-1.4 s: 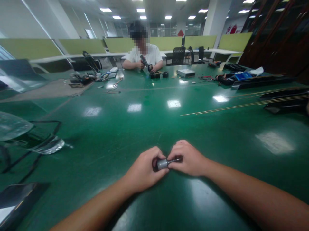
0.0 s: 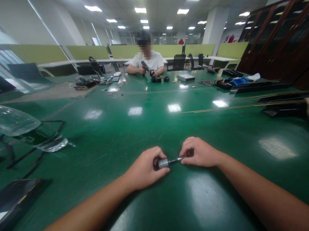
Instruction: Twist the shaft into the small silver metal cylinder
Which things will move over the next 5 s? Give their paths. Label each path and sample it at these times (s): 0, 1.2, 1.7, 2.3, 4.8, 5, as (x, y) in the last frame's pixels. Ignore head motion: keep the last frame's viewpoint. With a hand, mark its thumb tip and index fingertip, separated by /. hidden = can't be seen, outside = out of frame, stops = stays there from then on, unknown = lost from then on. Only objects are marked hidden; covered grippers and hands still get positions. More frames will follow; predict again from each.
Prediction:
small dark metal nut: (182, 158) (171, 162) (173, 161) (179, 159) (169, 162) (169, 162)
right hand: (181, 164)/(180, 161) (173, 166)/(171, 163) (176, 165)/(174, 163) (182, 163)/(181, 161) unknown

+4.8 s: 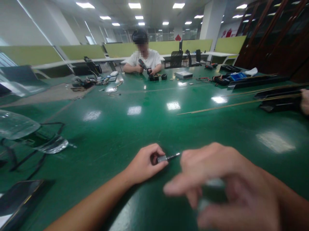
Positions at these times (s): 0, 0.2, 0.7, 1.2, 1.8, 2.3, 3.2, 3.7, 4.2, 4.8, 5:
small dark metal nut: (168, 158) (169, 158) (168, 158) (168, 159) (168, 158) (178, 155) (167, 157) (168, 157) (168, 157) (172, 157) (178, 155)

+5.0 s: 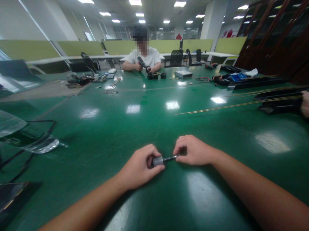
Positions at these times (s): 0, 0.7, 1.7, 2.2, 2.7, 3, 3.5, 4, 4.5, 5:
small dark metal nut: (175, 157) (164, 159) (172, 160) (177, 157) (181, 155) (183, 154) (179, 156) (163, 161) (165, 161) (172, 159)
right hand: (178, 159)/(176, 158) (165, 161)/(166, 160) (175, 163)/(173, 161) (179, 161)/(176, 159) (183, 158)/(181, 156) (186, 157)/(184, 155) (181, 161)/(179, 158) (165, 165)/(163, 161) (169, 165)/(166, 162) (175, 163)/(173, 160)

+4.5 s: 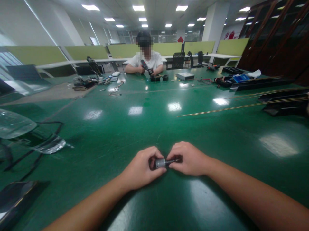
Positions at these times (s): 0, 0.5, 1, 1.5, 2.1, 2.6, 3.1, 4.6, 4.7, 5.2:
small dark metal nut: (168, 162) (174, 161) (182, 155) (184, 154) (168, 163) (167, 162) (169, 162) (184, 155) stops
right hand: (171, 166)/(168, 164) (177, 164)/(176, 162) (185, 158)/(182, 156) (186, 158)/(184, 156) (172, 167)/(170, 163) (169, 166)/(167, 163) (173, 165)/(170, 163) (186, 159)/(185, 156) (186, 159)/(185, 156) (185, 161)/(184, 158)

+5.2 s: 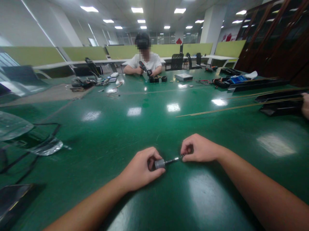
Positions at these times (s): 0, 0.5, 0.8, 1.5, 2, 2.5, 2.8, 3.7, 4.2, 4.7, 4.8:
small dark metal nut: (182, 157) (173, 158) (175, 155) (166, 160) (167, 161) (167, 161) (167, 162) (171, 161) (174, 159) (179, 158) (182, 155)
left hand: (162, 170)/(159, 164) (162, 169)/(159, 163) (163, 165)/(160, 162) (162, 166)/(160, 163) (163, 164)/(161, 162) (162, 168)/(160, 163) stops
right hand: (184, 161)/(183, 158) (174, 161)/(174, 158) (175, 160)/(174, 153) (167, 166)/(164, 159) (169, 165)/(167, 163) (170, 168)/(166, 160) (170, 167)/(167, 162) (173, 165)/(171, 162) (177, 163)/(175, 162) (182, 160)/(180, 159) (185, 158)/(183, 157)

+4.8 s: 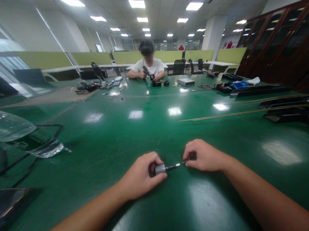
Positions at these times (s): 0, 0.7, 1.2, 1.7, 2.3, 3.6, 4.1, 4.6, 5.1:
small dark metal nut: (185, 162) (167, 169) (169, 170) (170, 170) (175, 169) (186, 168) (168, 168) (170, 169) (178, 168)
right hand: (187, 165)/(185, 164) (167, 173)/(166, 171) (172, 174)/(170, 171) (173, 175)/(171, 172) (178, 173)/(178, 172) (188, 173)/(186, 169) (171, 174)/(170, 170) (173, 173)/(171, 171) (181, 171)/(180, 169)

